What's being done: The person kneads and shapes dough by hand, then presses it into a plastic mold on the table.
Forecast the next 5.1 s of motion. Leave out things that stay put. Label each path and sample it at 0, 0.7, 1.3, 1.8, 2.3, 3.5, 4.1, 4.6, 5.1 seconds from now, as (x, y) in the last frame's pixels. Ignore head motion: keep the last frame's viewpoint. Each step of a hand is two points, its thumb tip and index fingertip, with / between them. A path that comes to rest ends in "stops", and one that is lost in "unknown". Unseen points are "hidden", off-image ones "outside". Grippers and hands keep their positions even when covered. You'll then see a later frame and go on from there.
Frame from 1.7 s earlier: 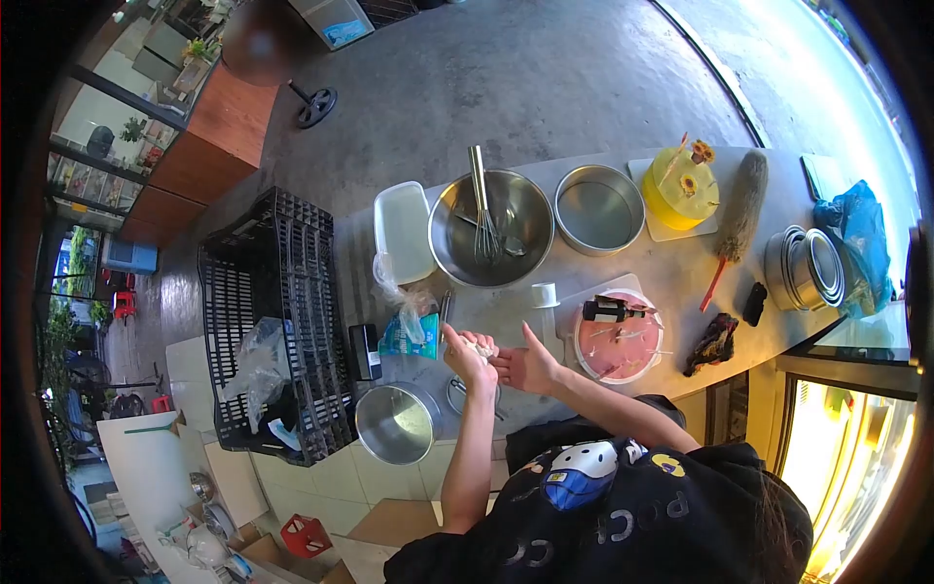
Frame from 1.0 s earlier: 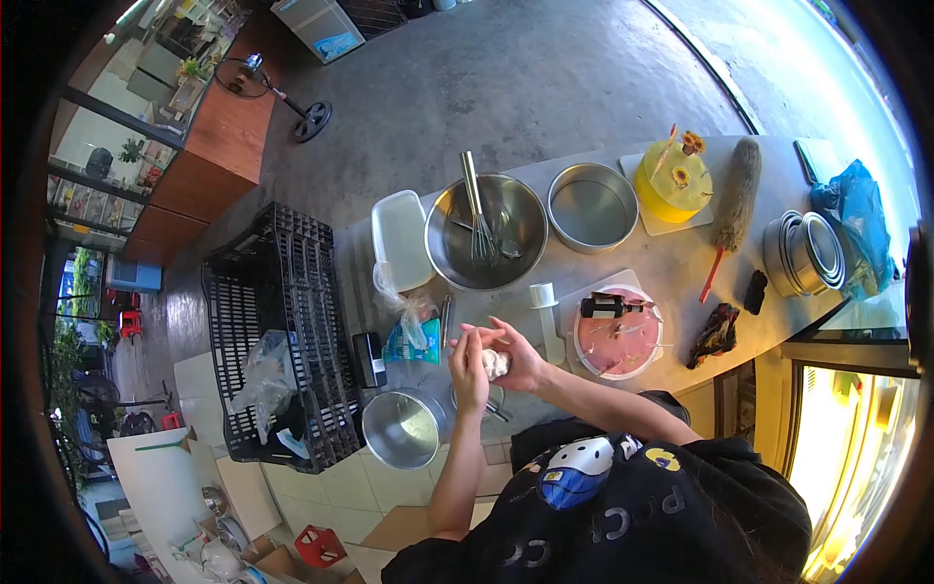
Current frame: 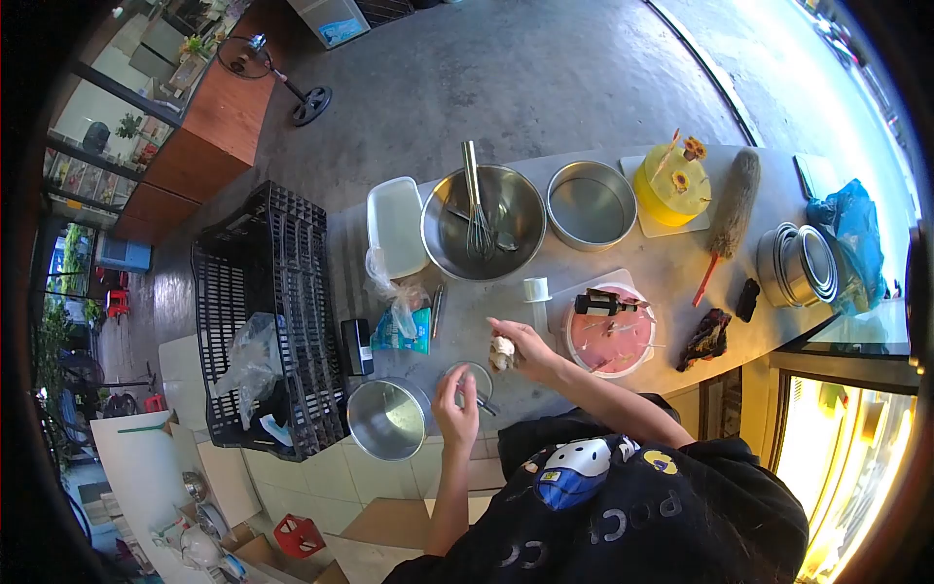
pale dough ball: (502, 352) (496, 362) (501, 362) (509, 357) (518, 350) (515, 337) (511, 338) (494, 328) (466, 306)
small metal knife: (476, 396) (476, 396) (476, 396) (471, 394) (469, 394) (389, 257) (400, 245) (380, 249) (405, 300)
left hand: (469, 377)/(467, 371) (475, 336)/(474, 341) (492, 348)/(482, 339) (510, 385)/(509, 361) (465, 385)/(457, 394) (378, 258)/(384, 267) (388, 251)/(391, 254) (365, 262)/(371, 270) (383, 310)/(389, 329)
right hand: (498, 317)/(495, 336) (493, 324)/(482, 355) (495, 317)/(483, 341) (500, 319)/(479, 334) (503, 334)/(511, 339) (505, 311)/(503, 324) (499, 313)/(499, 326) (488, 299)/(475, 308) (475, 274)/(454, 287)

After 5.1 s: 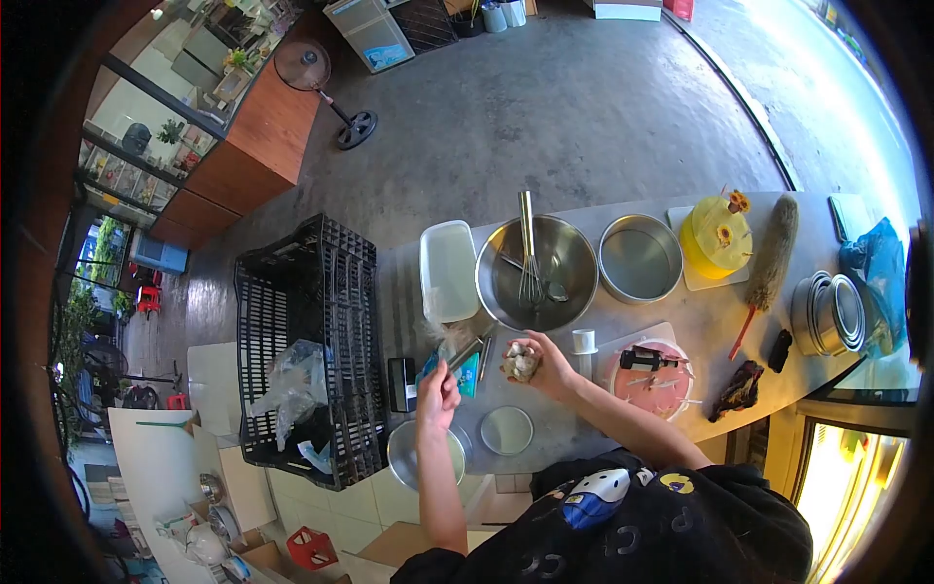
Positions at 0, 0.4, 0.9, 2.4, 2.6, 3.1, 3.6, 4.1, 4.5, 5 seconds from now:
pale dough ball: (521, 362) (530, 368) (531, 369) (543, 378) (555, 385) (558, 395) (546, 406) (531, 419) (537, 420) (538, 427)
small metal knife: (464, 355) (493, 387) (494, 395) (465, 401) (483, 407) (501, 412) stops
left hand: (440, 361)/(445, 379) (460, 396)/(465, 411) (466, 405)/(471, 403) (451, 415)/(440, 399) (464, 408)/(468, 407) (477, 398)/(464, 390) (553, 407)/(545, 400) (494, 392)/(518, 402) (518, 398)/(533, 417) (522, 418)/(521, 403)
right hand: (531, 332)/(511, 343) (543, 335)/(518, 346) (545, 338)/(522, 349) (544, 347)/(531, 351) (553, 351)/(545, 364) (546, 365)/(551, 384) (544, 365)/(531, 402) (548, 368)/(516, 390) (537, 381)/(507, 402) (541, 394)/(508, 413)

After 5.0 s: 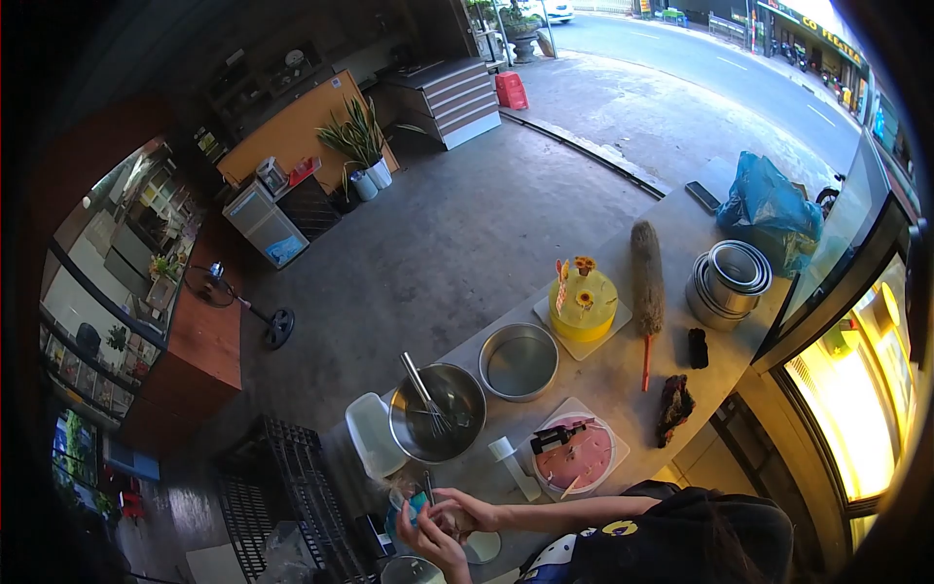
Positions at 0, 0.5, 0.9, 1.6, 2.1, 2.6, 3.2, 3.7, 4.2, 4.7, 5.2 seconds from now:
pale dough ball: (451, 521) (460, 510) (456, 510) (449, 510) (447, 507) (477, 475) (459, 494) (452, 504) (485, 508) (478, 517) (481, 523)
left hand: (429, 517)/(430, 508) (435, 520)/(436, 506) (446, 495)/(439, 491) (415, 487)/(439, 505) (433, 502)/(440, 492) (415, 503)/(435, 492) (433, 476)/(451, 481) (416, 485)/(440, 504) (454, 508)/(451, 506) (459, 508)/(473, 501) (467, 511)/(474, 512)
right hand: (441, 497)/(427, 519) (442, 476)/(457, 502) (446, 469)/(432, 493) (446, 486)/(433, 507) (442, 481)/(433, 498) (460, 449)/(468, 466) (452, 451)/(449, 471) (461, 479)/(455, 496) (462, 490)/(470, 500) (469, 520)/(470, 513) (510, 481)/(516, 477)

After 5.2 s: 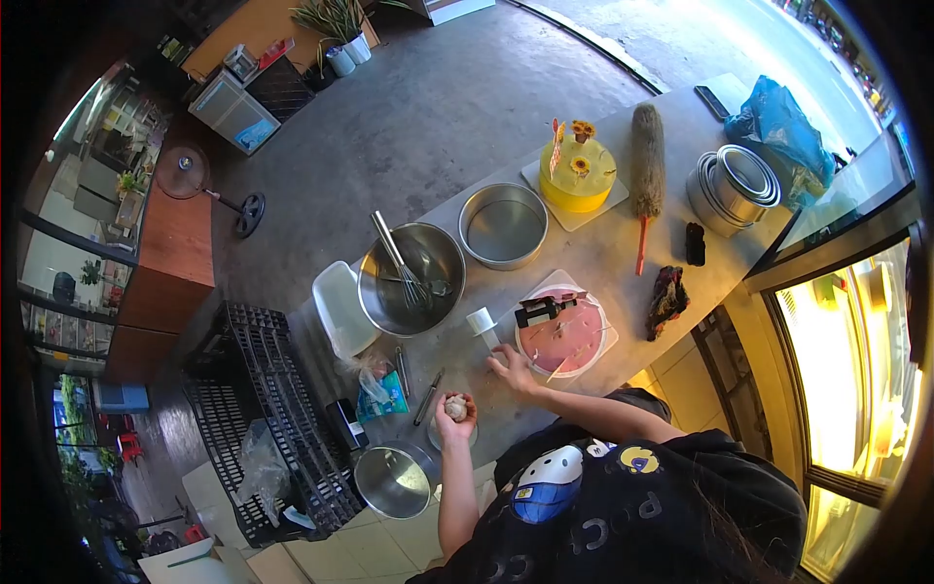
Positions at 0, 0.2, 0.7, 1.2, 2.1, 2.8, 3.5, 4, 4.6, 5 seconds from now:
pale dough ball: (457, 409) (462, 412) (467, 405) (456, 399) (480, 366) (435, 389) (428, 390) (452, 373) (454, 381) (460, 374)
pink decorated cake with board: (560, 330) (571, 318) (608, 285) stops
left hand: (442, 394)/(449, 395) (446, 396)/(455, 397) (450, 383)/(466, 389) (427, 373)/(449, 392) (468, 389)/(461, 377) (430, 367)/(444, 383) (393, 376)/(406, 359) (393, 399)/(385, 381) (455, 370)/(445, 355) (449, 344)/(461, 364)
right hand: (490, 359)/(497, 355) (503, 344)/(506, 341) (535, 318)/(536, 319) (451, 369)/(440, 391) (469, 341)/(473, 357) (478, 367)/(473, 386) (430, 360)/(407, 375) (437, 344)/(439, 361) (453, 333)/(428, 362) (473, 362)/(473, 364)

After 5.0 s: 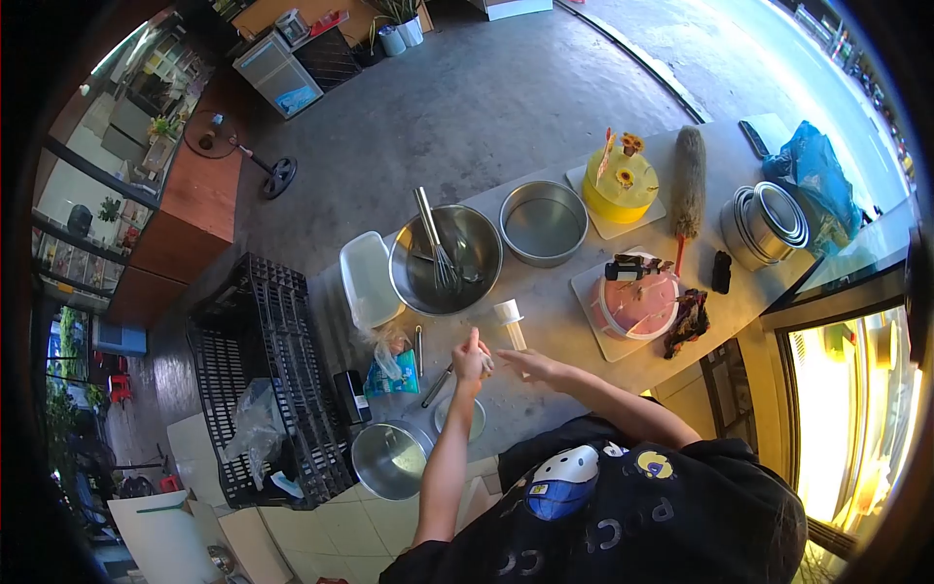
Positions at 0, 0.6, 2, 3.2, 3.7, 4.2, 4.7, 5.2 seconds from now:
pale dough ball: (483, 361) (546, 330) hidden (538, 324) (532, 336) (517, 343) (517, 337) (533, 339)
left hand: (477, 329)/(486, 351) (547, 314)/(545, 320) (535, 300)/(534, 311) (512, 307)/(512, 313) (507, 315)/(509, 321) (485, 367)/(494, 372) (490, 324)/(494, 332) (507, 310)/(507, 316)
right hand: (501, 349)/(497, 353) (565, 322)/(559, 341) (553, 321)/(551, 344) (549, 324)/(552, 343) (543, 298)/(549, 306) (535, 315)/(542, 312) (532, 313)/(539, 304) (560, 311)/(567, 308)

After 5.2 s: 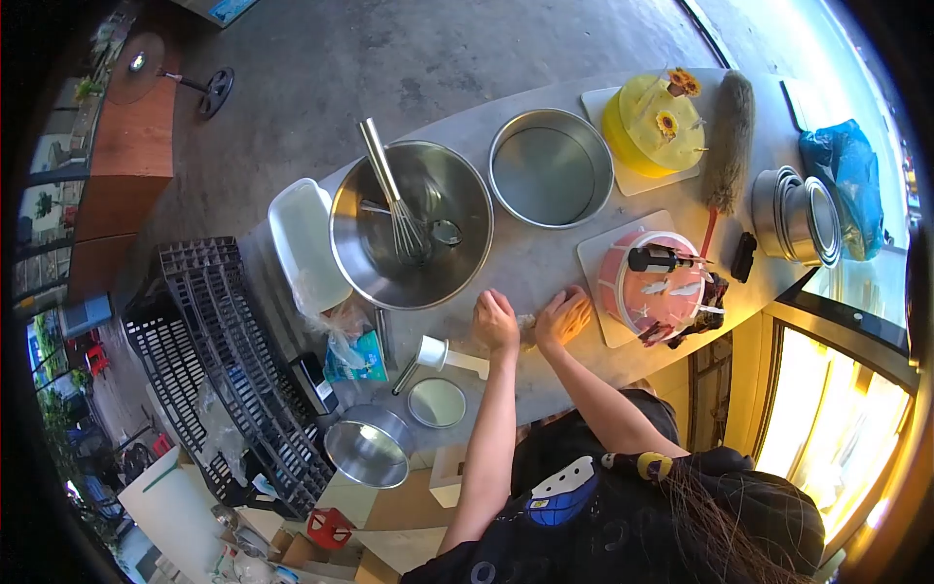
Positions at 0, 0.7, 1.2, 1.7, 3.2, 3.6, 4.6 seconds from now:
pale dough ball: (525, 327) (527, 323) (520, 331) (508, 328) (521, 317) (519, 316) (499, 318)
left hand: (494, 291)/(493, 298) (492, 279)/(493, 287) (463, 313)/(472, 321) (468, 358)/(478, 365) (492, 280)/(492, 288) (491, 278)/(492, 287) (452, 343)/(467, 354)
right hand: (562, 293)/(571, 289) (559, 292)/(564, 287) (518, 346)/(539, 322) (512, 346)/(513, 325) (529, 358)/(529, 324) (560, 307)/(571, 295) (528, 285)/(542, 280)

